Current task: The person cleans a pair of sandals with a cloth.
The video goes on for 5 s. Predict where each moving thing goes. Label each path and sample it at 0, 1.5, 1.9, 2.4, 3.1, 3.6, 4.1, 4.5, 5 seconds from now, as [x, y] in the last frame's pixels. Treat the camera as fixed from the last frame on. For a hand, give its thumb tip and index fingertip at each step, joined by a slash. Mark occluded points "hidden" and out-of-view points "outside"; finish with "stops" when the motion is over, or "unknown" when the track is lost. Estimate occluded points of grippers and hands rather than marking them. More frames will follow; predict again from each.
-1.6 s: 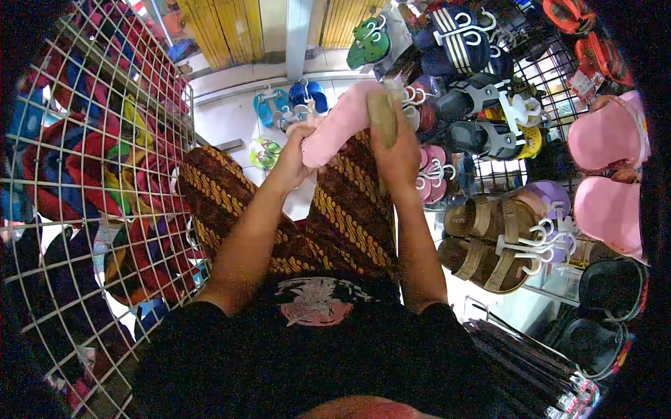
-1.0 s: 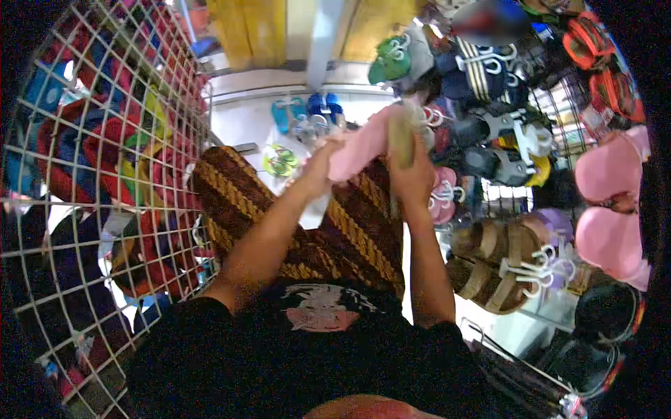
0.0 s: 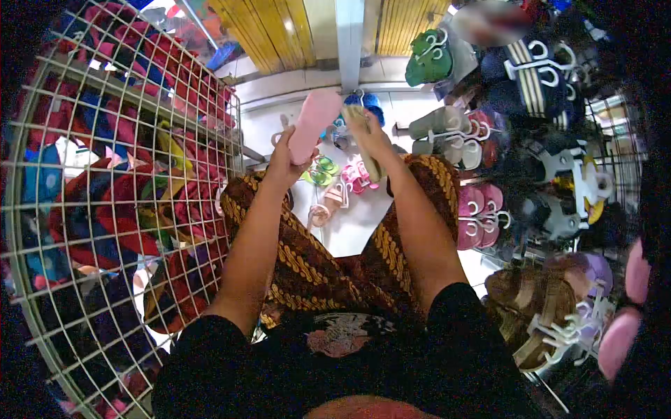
pink strappy sandal: [312, 126] [335, 118] [329, 118] [339, 120] [341, 119] [312, 129] [298, 127] [315, 118] [317, 114]
olive green cloth: [363, 138] [362, 112] [345, 122] [381, 127] [368, 128] [380, 132] [357, 165] [355, 162] [352, 157]
left hand: [291, 126]/[309, 128] [335, 146]/[327, 126] [337, 140]/[327, 131] [334, 140]/[320, 115] [314, 115]/[320, 106] [308, 118]/[323, 119] [292, 126]/[308, 124] [301, 122]/[319, 120] [304, 117]/[320, 114]
right hand: [352, 124]/[365, 110] [344, 124]/[361, 102] [336, 134]/[350, 109] [379, 101]/[391, 105] [370, 95]/[358, 100] [383, 106]/[386, 112] [338, 156]/[343, 167] [334, 141]/[341, 148] [334, 130]/[339, 136]

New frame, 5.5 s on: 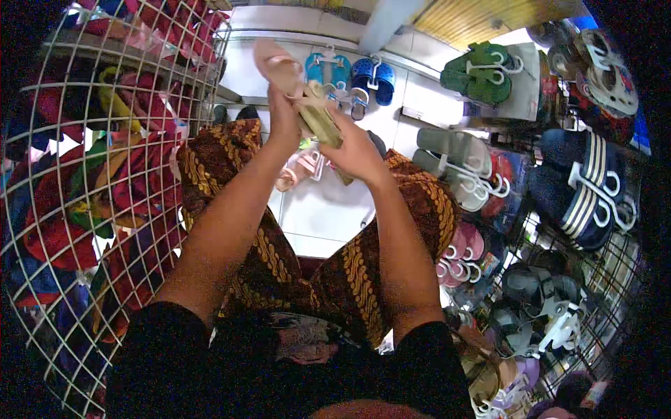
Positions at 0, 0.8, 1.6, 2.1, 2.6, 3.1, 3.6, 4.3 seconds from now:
pink strappy sandal: [284, 75] [310, 74] [293, 72] [263, 67] [316, 63] [326, 72] [342, 72] [297, 68]
olive green cloth: [321, 122] [327, 105] [318, 125] [317, 149] [342, 119] [343, 104] [352, 100] [325, 104]
left hand: [273, 81]/[289, 75] [287, 80]/[313, 75] [274, 75]/[317, 78] [253, 71]/[267, 67] [299, 78]/[314, 73] [311, 83]/[322, 77] [325, 92]/[337, 83] [272, 61]/[313, 53]
right hand: [324, 146]/[336, 108] [319, 128]/[332, 109] [316, 145]/[324, 124] [318, 172]/[323, 132] [347, 140]/[351, 110] [347, 124]/[359, 99] [351, 121]/[365, 96] [330, 129]/[340, 97]

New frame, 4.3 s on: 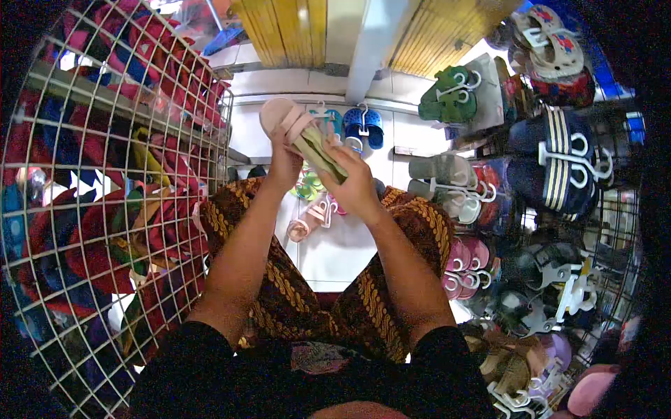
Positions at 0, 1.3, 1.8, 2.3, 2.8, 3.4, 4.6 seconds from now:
pink strappy sandal: [294, 127] [335, 176] [329, 172] [330, 177] [334, 160] [333, 157] [341, 180]
olive green cloth: [320, 153] [348, 139] [354, 135] [353, 138] [386, 128] [359, 149] [375, 166]
left hand: [274, 123]/[304, 113] [316, 142]/[351, 161] [308, 135]/[346, 155] [309, 138]/[346, 158] [348, 166]/[338, 151] [345, 174]/[321, 148] [322, 145]/[351, 165]
right hand: [326, 172]/[330, 146] [361, 159]/[363, 132] [366, 153]/[369, 128] [363, 157]/[367, 134] [384, 146]/[395, 135] [353, 149]/[362, 153] [377, 139]/[370, 144]

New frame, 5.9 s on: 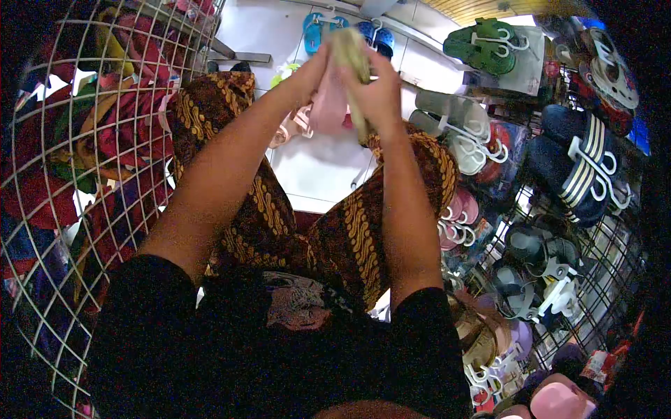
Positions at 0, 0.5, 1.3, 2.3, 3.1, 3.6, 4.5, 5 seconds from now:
pink strappy sandal: [331, 94] [342, 92] [324, 81] [328, 87] [328, 96] [332, 86] stops
olive green cloth: [353, 71] [376, 68] [342, 96] [352, 76] [357, 77] [372, 61] [377, 62] [377, 77]
right hand: [344, 68]/[366, 46] [362, 62]/[384, 47] [345, 68]/[347, 69] [349, 72]/[366, 52] [347, 78]/[362, 56] [358, 71]/[375, 51] [361, 69]/[377, 51] [371, 64]/[389, 54]

